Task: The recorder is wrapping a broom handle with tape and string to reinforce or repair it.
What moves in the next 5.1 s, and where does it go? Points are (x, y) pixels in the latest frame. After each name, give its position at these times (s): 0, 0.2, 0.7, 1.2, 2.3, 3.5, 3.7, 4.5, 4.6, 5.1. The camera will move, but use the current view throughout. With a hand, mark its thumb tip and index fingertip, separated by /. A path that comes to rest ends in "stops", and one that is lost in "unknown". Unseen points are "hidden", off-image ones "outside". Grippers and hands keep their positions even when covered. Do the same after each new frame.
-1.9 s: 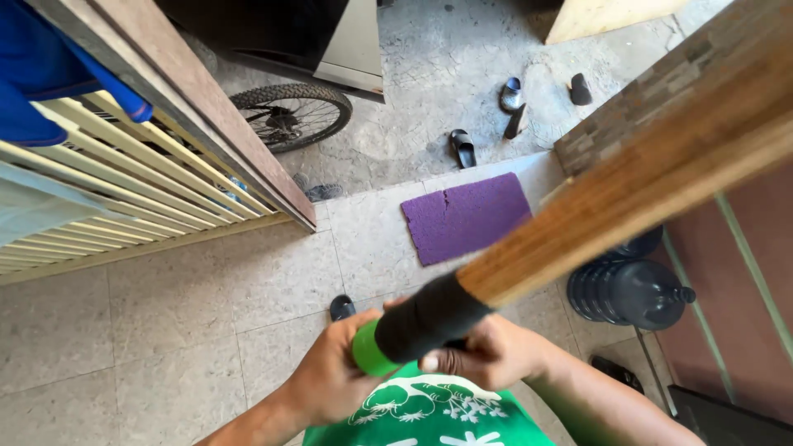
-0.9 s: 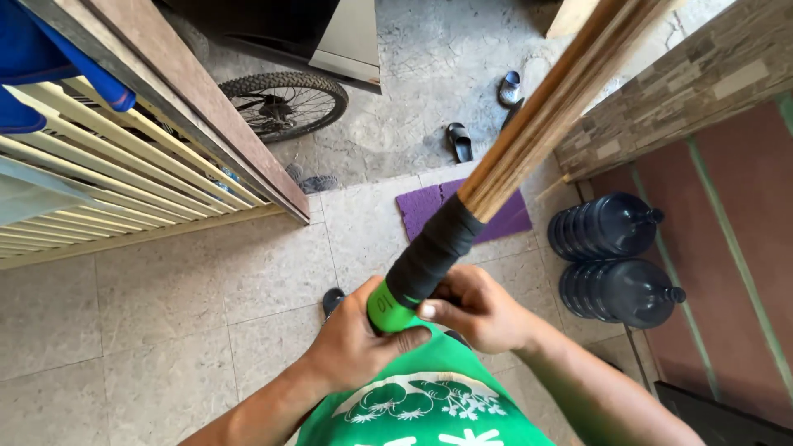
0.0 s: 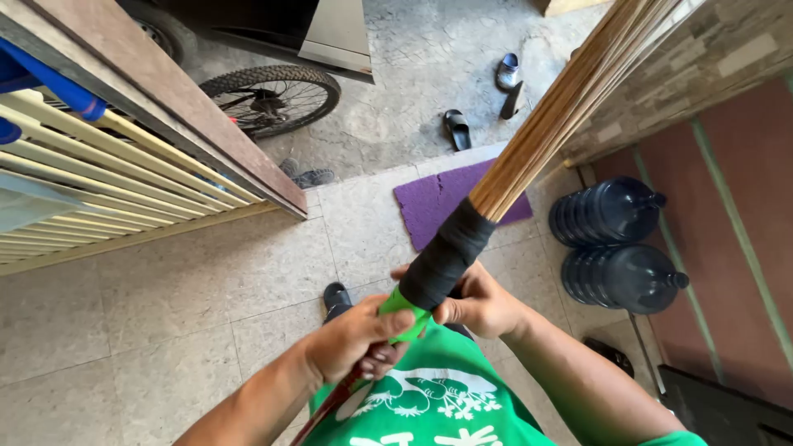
stick broom with red-green handle: (449, 254) (442, 236) (459, 265) (477, 217) (475, 235) (470, 259) (463, 253) (450, 273) (454, 273) (448, 259)
black rubber wrapping strip: (444, 291) (434, 279) (451, 309) (450, 296) (449, 294) (457, 301) (451, 301) (440, 326) (442, 322) (440, 310)
left hand: (404, 309)/(412, 321) (383, 309)/(422, 323) (422, 358)/(416, 351) (435, 350)/(418, 316) (430, 355)/(403, 324) (426, 358)/(426, 340) (417, 371)/(395, 360) (418, 353)/(419, 350) (418, 352)/(418, 353) (408, 400)/(387, 381)
right hand: (434, 311)/(407, 250) (421, 313)/(404, 293) (436, 321)/(411, 299) (445, 290)/(427, 272) (449, 289)/(433, 279) (447, 309)/(425, 279) (447, 340)/(415, 296) (448, 324)/(431, 307) (451, 327)/(425, 296) (441, 349)/(403, 303)

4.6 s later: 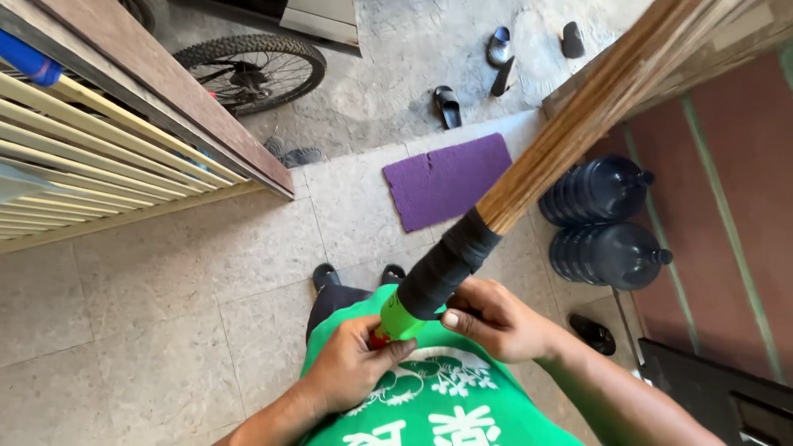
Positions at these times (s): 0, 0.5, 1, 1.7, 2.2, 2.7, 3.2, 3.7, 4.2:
stick broom with red-green handle: (449, 264) (442, 250) (423, 228) (436, 214) (429, 247) (431, 221) (445, 270) (436, 260) (445, 245)
black rubber wrapping strip: (436, 313) (435, 300) (417, 284) (425, 293) (424, 300) (422, 278) (436, 322) (429, 314) (435, 295)
left hand: (412, 343)/(411, 344) (401, 392)/(380, 372) (384, 325)/(375, 343) (409, 340)/(391, 346) (387, 356)/(394, 367) (405, 348)/(391, 339) (405, 388)/(383, 385) (393, 413)/(365, 404) (396, 393)/(375, 385)
right hand: (445, 318)/(419, 286) (435, 340)/(397, 294) (418, 286)/(408, 269) (409, 295)/(394, 278) (419, 322)/(398, 308) (414, 297)/(399, 288) (438, 337)/(408, 313) (433, 333)/(404, 312) (435, 325)/(404, 295)

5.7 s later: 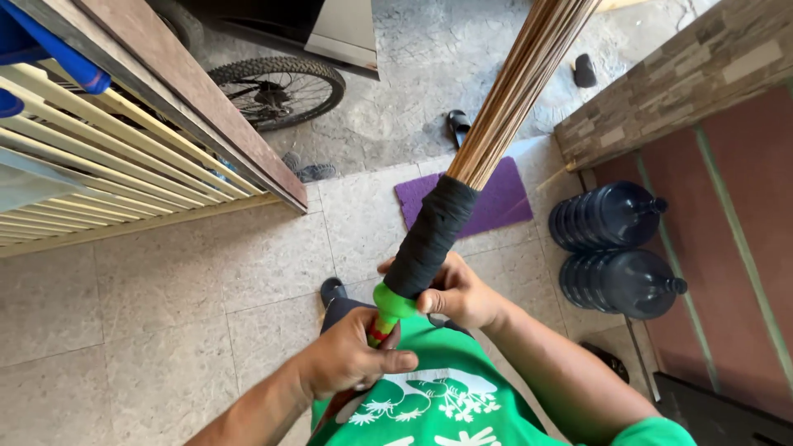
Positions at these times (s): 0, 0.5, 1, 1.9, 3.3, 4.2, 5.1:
stick broom with red-green handle: (431, 237) (434, 145) (335, 17) outside (209, 82) (360, 79) (466, 61)
black rubber wrapping strip: (423, 287) (423, 204) (407, 179) (355, 131) (372, 133) (427, 145) (476, 175)
left hand: (411, 350)/(383, 346) (462, 241)/(395, 91) (433, 19)/outside unknown
right hand: (421, 295)/(391, 251) (394, 216)/(392, 197) (440, 181)/(431, 133) (319, 221)/(306, 198) (363, 172)/(342, 137) (405, 178)/(384, 129) (503, 184)/(503, 165)

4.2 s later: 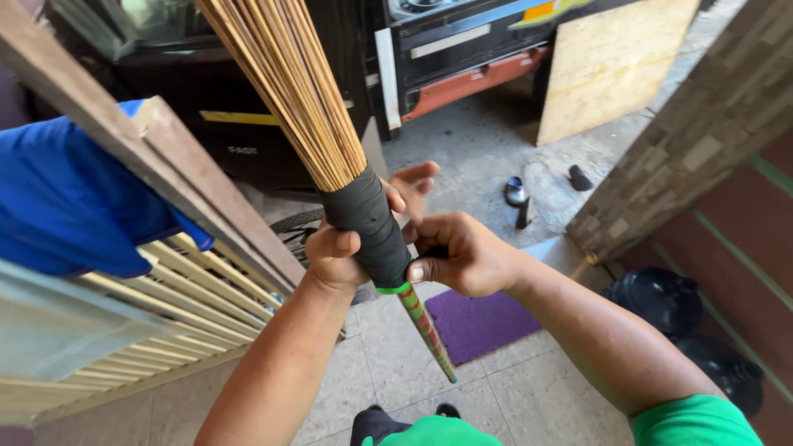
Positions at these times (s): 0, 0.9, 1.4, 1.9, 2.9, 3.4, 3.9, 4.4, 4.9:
stick broom with red-green handle: (369, 229) (433, 203) (426, 212) (401, 185) (456, 169) (448, 224) (444, 288) (468, 305) (490, 319)
black rubber wrapping strip: (421, 254) (466, 269) (443, 251) (429, 232) (458, 223) (435, 269) (444, 334) (448, 351) (444, 343)
left hand: (360, 240)/(401, 203) (461, 221)/(448, 196) (440, 224)/(449, 213) (402, 203)/(424, 156) (437, 174)/(488, 157) (431, 290)/(413, 240) (444, 345)/(431, 315) (451, 341)/(446, 343) (471, 369)/(452, 354)
right hand: (410, 277)/(393, 248) (487, 273)/(485, 259) (446, 258)/(449, 241) (432, 235)/(424, 212) (443, 248)/(436, 215) (432, 281)/(428, 252) (465, 343)/(454, 344) (465, 367)/(466, 380) (452, 348)/(445, 355)

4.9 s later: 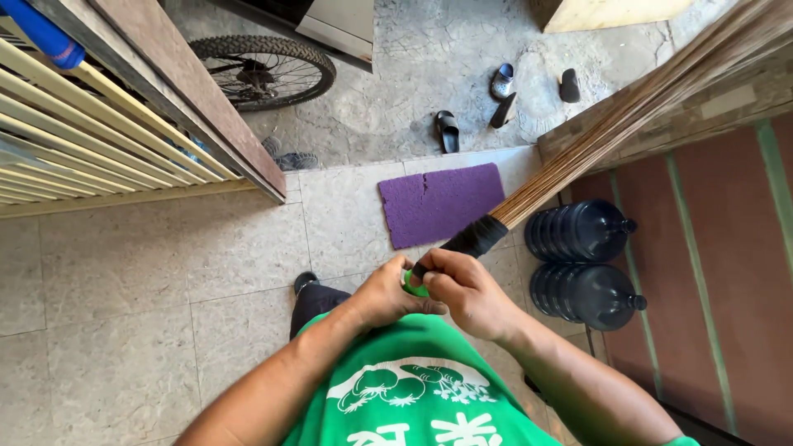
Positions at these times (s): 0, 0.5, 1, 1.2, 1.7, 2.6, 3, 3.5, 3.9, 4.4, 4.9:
stick broom with red-green handle: (468, 243) (464, 237) (468, 242) (459, 254) (430, 227) (498, 277) (496, 281) (510, 266) (507, 261) (484, 248) (477, 266)
black rubber wrapping strip: (420, 269) (406, 268) (434, 275) (429, 296) (444, 300) (432, 289) (427, 294) (447, 290) (456, 312) (445, 287) (440, 301)
left hand: (434, 291)/(416, 270) (431, 288)/(427, 301) (423, 278)/(427, 317) (419, 273)/(425, 313) (392, 261)/(400, 295) (461, 312)/(432, 308) (462, 326)/(445, 346) (470, 321)/(446, 337) (457, 321)/(445, 319) (455, 290)/(443, 308) (448, 299)/(441, 301)
right hand: (428, 277)/(418, 282) (417, 271)/(408, 279) (417, 289)/(429, 315) (454, 300)/(456, 330) (505, 329)/(509, 355) (415, 270)/(417, 272) (421, 303)/(418, 284) (451, 292)/(448, 264) (451, 303)/(455, 289) (464, 292)/(482, 291) (456, 314)/(463, 314)

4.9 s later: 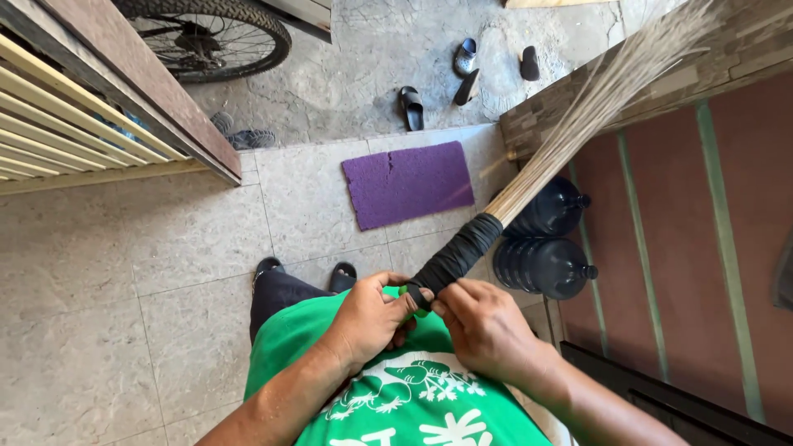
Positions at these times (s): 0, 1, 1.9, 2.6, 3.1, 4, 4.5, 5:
stick broom with red-green handle: (456, 258) (452, 283) (443, 248) (434, 247) (437, 243) (437, 237) (448, 244) (447, 249)
black rubber wrapping strip: (419, 295) (415, 315) (418, 289) (416, 282) (413, 280) (412, 276) (416, 274) (419, 280)
left hand: (427, 292)/(419, 294) (420, 308)/(395, 290) (412, 283)/(408, 287) (410, 284)/(396, 277) (408, 280)/(396, 272) (410, 283)/(392, 263) (422, 294)/(392, 263) (418, 305)/(391, 264)
right hand: (436, 309)/(443, 308) (432, 354)/(444, 344) (414, 313)/(434, 294) (417, 297)/(424, 294) (420, 289)/(423, 286) (424, 284)/(424, 286) (430, 270)/(434, 256) (421, 301)/(423, 289)

